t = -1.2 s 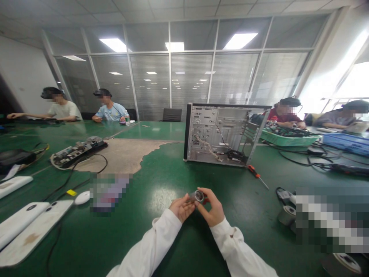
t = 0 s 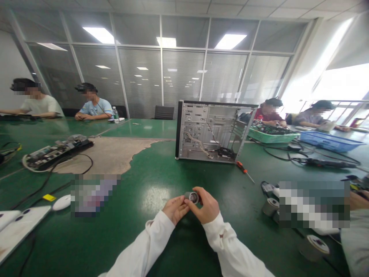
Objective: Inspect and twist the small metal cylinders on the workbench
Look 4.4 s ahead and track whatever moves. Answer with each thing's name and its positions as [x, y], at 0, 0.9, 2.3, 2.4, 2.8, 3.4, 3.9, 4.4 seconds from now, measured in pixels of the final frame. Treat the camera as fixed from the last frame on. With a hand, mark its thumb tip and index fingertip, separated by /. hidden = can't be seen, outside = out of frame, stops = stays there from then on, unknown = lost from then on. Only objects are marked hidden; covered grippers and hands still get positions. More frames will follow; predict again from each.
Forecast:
grey metal cylinder: [192, 198] [178, 194] [183, 197] [178, 193] [175, 192] [176, 194] [231, 236] [333, 268]
left hand: [184, 197]/[186, 197] [180, 199]/[179, 188] [184, 205]/[183, 195] [179, 201]/[178, 192] [176, 202]/[173, 189] [171, 201]/[175, 191] [185, 205]/[187, 199] [185, 204]/[187, 199]
right hand: [189, 201]/[193, 191] [189, 201]/[188, 188] [196, 193]/[194, 192] [196, 195]/[194, 194] [209, 196]/[204, 191] [194, 200]/[192, 188] [228, 243]/[228, 228] outside/[363, 276]

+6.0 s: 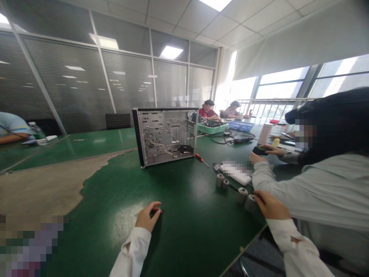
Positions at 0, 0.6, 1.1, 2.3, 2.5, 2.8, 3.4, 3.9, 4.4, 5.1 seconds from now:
grey metal cylinder: [242, 195] [242, 195] [242, 195] [157, 203] [155, 203] [155, 204] [154, 204] [157, 204] [156, 206] [159, 203]
left hand: [159, 210]/[161, 205] [160, 211]/[161, 205] [160, 211]/[162, 206] [152, 208]/[149, 197] [151, 209]/[148, 196] [157, 209]/[153, 193] [157, 207]/[153, 196] [155, 206]/[152, 195] [154, 203]/[158, 201] [155, 202]/[162, 206]
right hand: [254, 197]/[253, 194] [252, 196]/[253, 196] [252, 199]/[251, 198] [159, 209]/[157, 194] [161, 215]/[157, 192] [166, 212]/[160, 192] [166, 209]/[160, 194] [166, 213]/[158, 196] [161, 215]/[158, 195] [164, 208]/[159, 196]

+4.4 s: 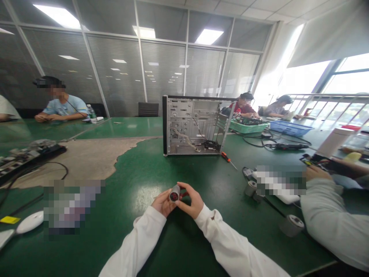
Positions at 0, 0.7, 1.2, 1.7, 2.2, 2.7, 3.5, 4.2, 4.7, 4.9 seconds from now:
grey metal cylinder: [175, 194] [178, 192] [182, 186] [180, 187] [178, 189] [176, 192] [177, 195] [170, 191] [165, 188] [165, 189]
left hand: [173, 190]/[176, 189] [174, 189]/[180, 195] [174, 193]/[177, 189] [174, 192]/[172, 186] [174, 193]/[171, 183] [176, 197]/[173, 181] [177, 198]/[178, 190] [171, 196]/[171, 186] [166, 193]/[163, 184] [162, 197]/[162, 184]
right hand: [178, 204]/[178, 183] [182, 198]/[179, 184] [187, 186]/[189, 180] [185, 188]/[190, 183] [180, 199]/[184, 183] [182, 201]/[180, 182] [183, 199]/[178, 191] [190, 189]/[188, 187] [197, 184]/[197, 179] [203, 177]/[203, 175]

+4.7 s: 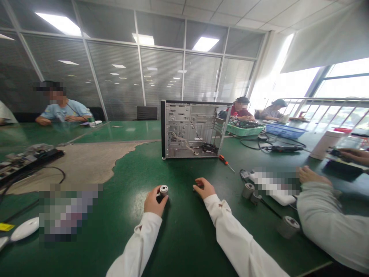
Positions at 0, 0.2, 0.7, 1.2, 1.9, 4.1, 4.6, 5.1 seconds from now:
grey metal cylinder: [288, 227] [288, 227] [288, 227] [288, 227] [288, 227] [288, 227] [288, 227] [282, 222]
grey metal cylinder: [163, 192] [164, 192] [164, 193] [178, 204] [310, 248] [295, 234] stops
left hand: [165, 196]/[162, 187] [161, 200]/[161, 187] [159, 202]/[162, 188] [169, 205]/[173, 191] [172, 203]/[175, 193] [171, 206]/[176, 196] stops
right hand: [195, 187]/[196, 182] [201, 180]/[201, 178] [200, 182]/[201, 178] [176, 215]/[175, 200] [299, 247]/[311, 238] unknown

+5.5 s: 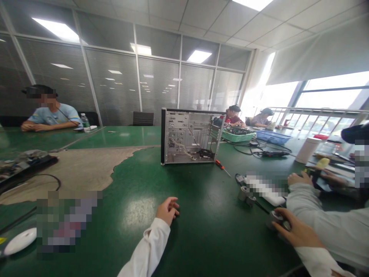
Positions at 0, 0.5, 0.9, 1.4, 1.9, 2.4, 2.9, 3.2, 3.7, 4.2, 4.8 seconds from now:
grey metal cylinder: [276, 219] [248, 204] [175, 200] [175, 201] [175, 199] [178, 198] [178, 201] [182, 205] [182, 202] [179, 199] [172, 194]
left hand: [173, 211]/[177, 200] [173, 210]/[177, 200] [172, 208]/[171, 191] [175, 206]/[173, 191] [176, 205]/[171, 191] [177, 198]/[171, 191] [175, 196]/[175, 196] [179, 198]/[180, 202] [177, 197]/[184, 206] [171, 193]/[186, 206] [165, 192]/[178, 198]
right hand: [274, 220]/[276, 213] [248, 209]/[249, 198] [178, 208]/[175, 192] [186, 202]/[185, 188] [188, 199]/[188, 188] [186, 202]/[184, 191] [184, 208]/[181, 192] [187, 209]/[181, 198] [185, 209]/[183, 197] [187, 201]/[184, 189] [186, 197]/[186, 202]

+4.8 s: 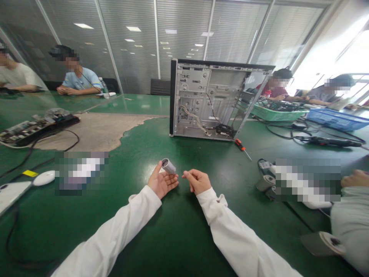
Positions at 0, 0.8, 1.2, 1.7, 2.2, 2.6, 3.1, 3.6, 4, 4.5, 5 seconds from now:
grey metal cylinder: [169, 167] [167, 166] [167, 166] [171, 169] [175, 176] [178, 181] [176, 179] [179, 181] [168, 173] [168, 173] [169, 177]
tiny dark metal nut: hidden hidden hidden hidden hidden hidden hidden [194, 165] [193, 176] stops
left hand: [161, 163]/[175, 172] [160, 163]/[172, 170] [162, 164]/[172, 170] [175, 174]/[167, 166] [175, 184]/[175, 168] [181, 193]/[179, 170] [183, 187]/[179, 177] [183, 188]/[180, 177] [171, 181]/[168, 165] [167, 181]/[167, 165] [163, 180]/[167, 169]
right hand: [184, 173]/[183, 178] [186, 175]/[183, 168] [186, 172]/[181, 169] [185, 173]/[180, 169] [180, 181]/[182, 168] [181, 182]/[181, 167] [183, 180]/[180, 174] [194, 168]/[193, 166] [201, 178]/[195, 172] [208, 174]/[202, 169] [176, 186]/[175, 169]

